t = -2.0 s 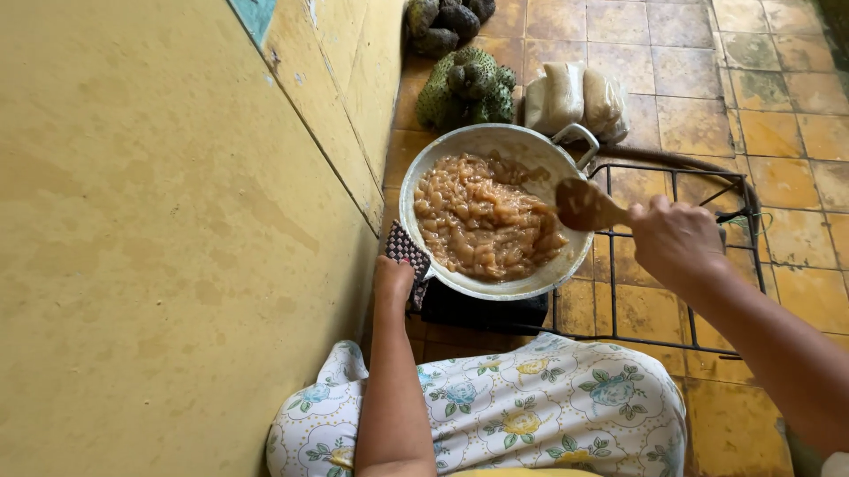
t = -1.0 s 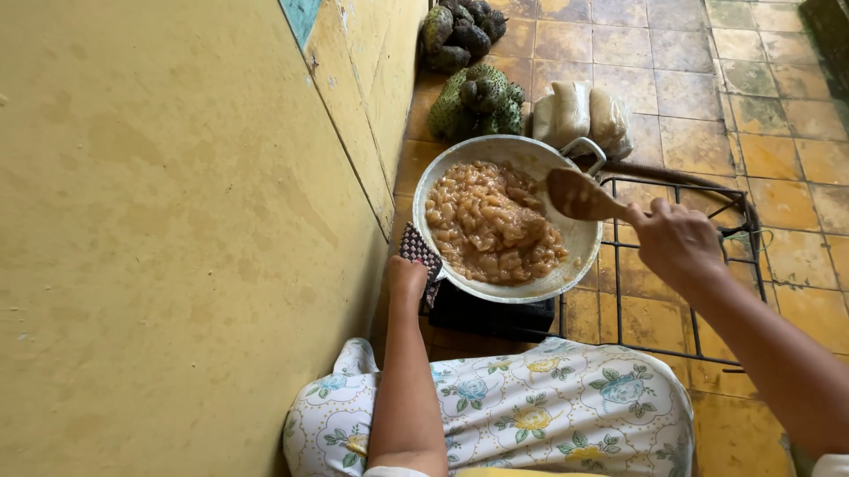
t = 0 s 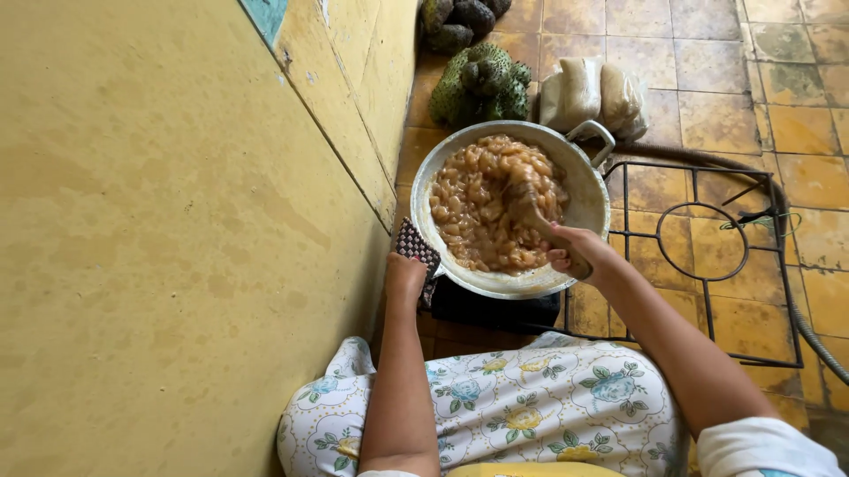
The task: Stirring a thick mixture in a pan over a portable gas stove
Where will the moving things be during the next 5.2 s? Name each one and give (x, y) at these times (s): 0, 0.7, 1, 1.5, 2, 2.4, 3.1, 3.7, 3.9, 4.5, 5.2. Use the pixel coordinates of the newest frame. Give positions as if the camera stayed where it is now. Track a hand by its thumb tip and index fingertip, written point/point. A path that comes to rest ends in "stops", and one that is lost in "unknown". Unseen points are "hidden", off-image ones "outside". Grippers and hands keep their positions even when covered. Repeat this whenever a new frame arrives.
wooden spoon: (544, 227) (592, 218) (648, 198) (538, 259) (538, 221) (554, 204) (614, 200) (604, 194) (646, 202) (538, 199) (579, 256)
right hand: (556, 228)/(545, 231) (616, 238)/(615, 232) (680, 203)/(695, 206) (545, 279)/(555, 264) (553, 228)/(553, 225) (571, 232)/(569, 228) (641, 204)/(636, 202) (639, 194)/(627, 187) (669, 205)/(666, 205) (575, 213)/(562, 198) (593, 269)/(596, 260)

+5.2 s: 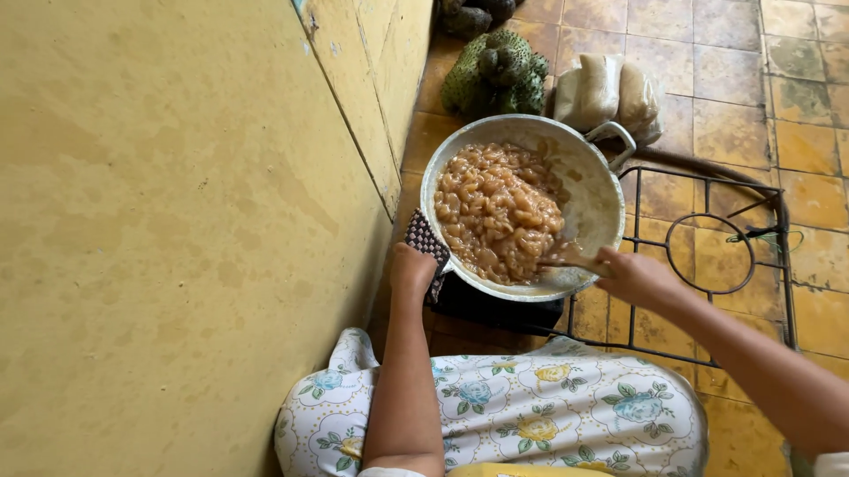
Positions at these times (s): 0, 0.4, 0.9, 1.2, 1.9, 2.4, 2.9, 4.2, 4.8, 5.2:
wooden spoon: (585, 262) (532, 236) (594, 228) (579, 216) (641, 243) (535, 251) (573, 222) (564, 189) (642, 236) (559, 207)
right hand: (599, 277)/(602, 268) (538, 244)/(546, 249) (608, 235)/(605, 239) (589, 243)/(593, 232) (667, 256)/(661, 250) (535, 272)/(551, 267) (586, 230)/(577, 238) (594, 204)/(587, 186) (666, 248)/(661, 247) (586, 224)/(579, 212)

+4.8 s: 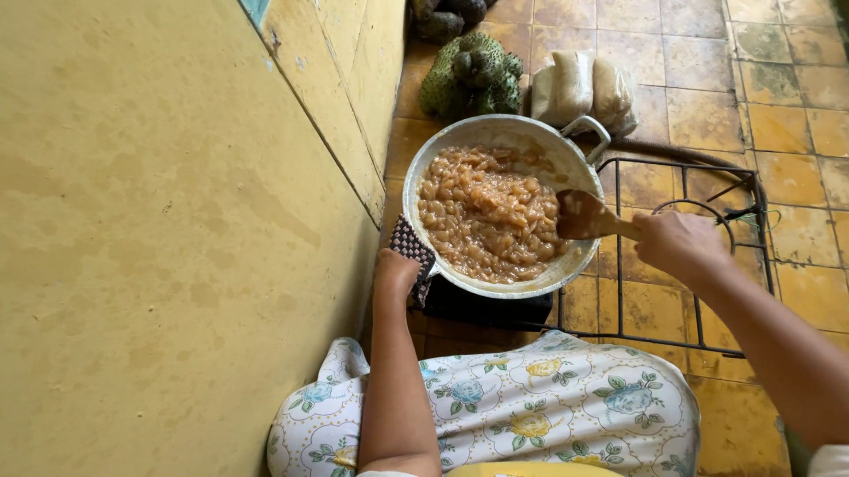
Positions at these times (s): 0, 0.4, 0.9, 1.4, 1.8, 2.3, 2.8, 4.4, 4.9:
wooden spoon: (620, 227) (539, 204) (621, 213) (525, 250) (543, 232) (565, 191) (633, 177) (550, 229) (630, 247)
right hand: (643, 237)/(639, 237) (566, 219)/(558, 208) (647, 235)/(641, 217) (525, 269)/(535, 257) (555, 234)/(547, 244) (571, 226)/(574, 213) (666, 183)/(662, 185) (599, 252)/(594, 246) (675, 252)/(672, 260)

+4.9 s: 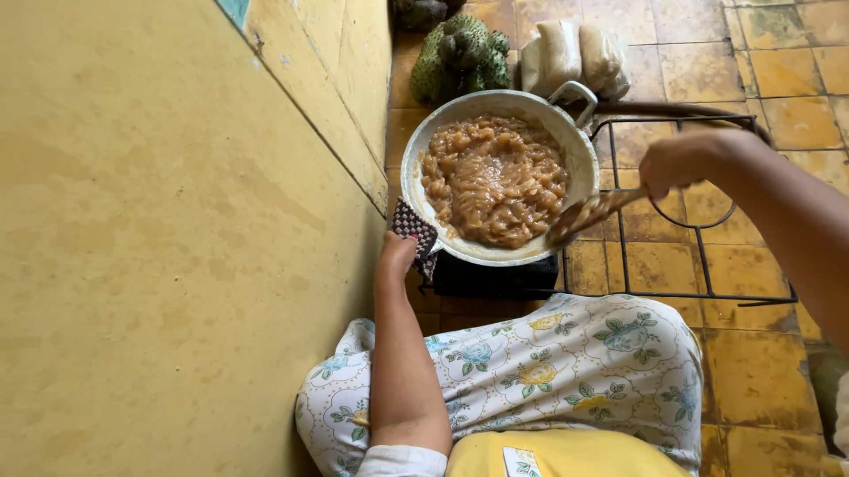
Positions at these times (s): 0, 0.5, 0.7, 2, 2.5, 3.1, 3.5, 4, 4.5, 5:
wooden spoon: (621, 199) (491, 235) (468, 194) (547, 152) (602, 142) (564, 142) (588, 169) (581, 149) (582, 219) (515, 202)
right hand: (665, 197)/(663, 207) (510, 251)/(506, 243) (479, 202)/(478, 212) (572, 165)/(567, 148) (628, 147)/(616, 137) (591, 137)/(575, 129) (614, 165)/(597, 164) (614, 147)/(584, 132) (603, 224)/(600, 221) (526, 210)/(533, 213)

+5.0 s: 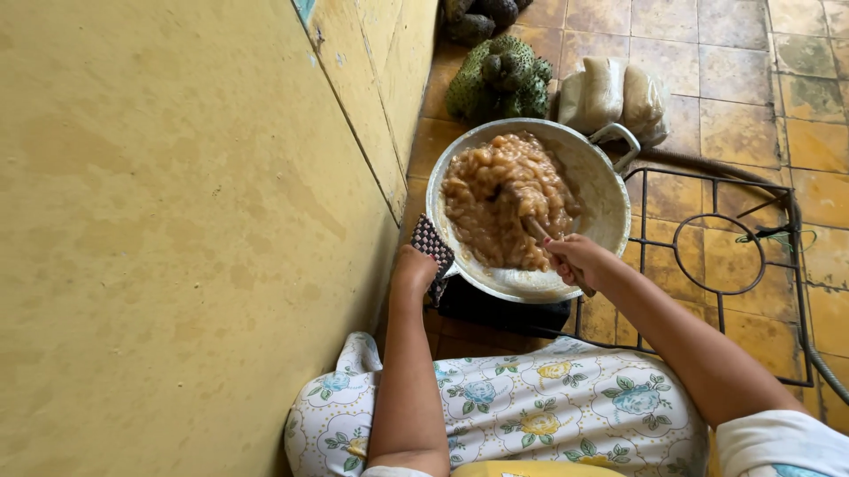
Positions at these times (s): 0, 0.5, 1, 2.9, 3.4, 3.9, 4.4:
wooden spoon: (540, 235) (603, 227) (620, 216) (595, 223) (601, 278) (517, 235) (578, 221)
right hand: (550, 245)/(556, 249) (615, 239)/(617, 241) (650, 230)/(639, 218) (633, 238)/(631, 234) (635, 291)/(633, 280) (522, 246)/(530, 245) (587, 225)/(588, 224)

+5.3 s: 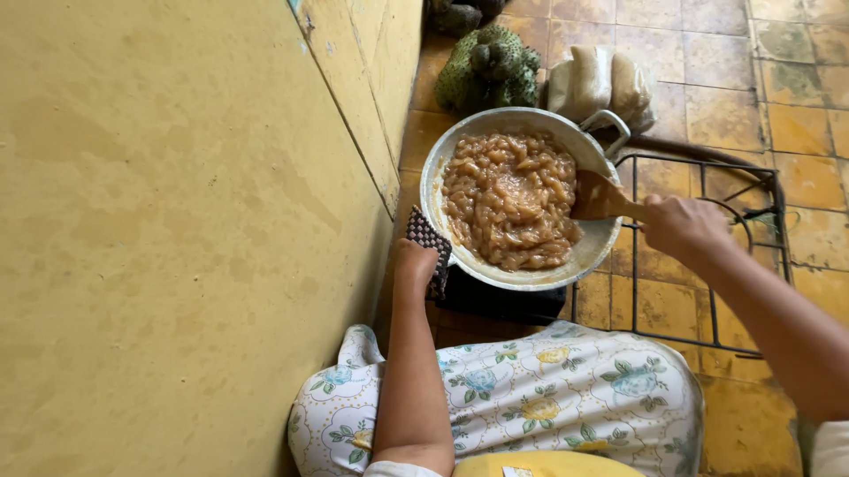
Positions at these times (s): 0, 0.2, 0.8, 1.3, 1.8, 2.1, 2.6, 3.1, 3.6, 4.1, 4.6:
wooden spoon: (629, 208) (583, 196) (652, 215) (557, 197) (648, 206) (588, 247) (549, 218) (594, 193) (658, 209) (557, 252) (534, 225)
right hand: (649, 215)/(660, 217) (600, 203)/(610, 205) (677, 217)/(676, 224) (579, 217)/(578, 203) (669, 230)/(671, 209) (596, 265)/(609, 250) (556, 221)/(556, 230) (607, 219)/(607, 227) (682, 223)/(709, 229) (566, 274)/(573, 262) (542, 228)/(541, 238)

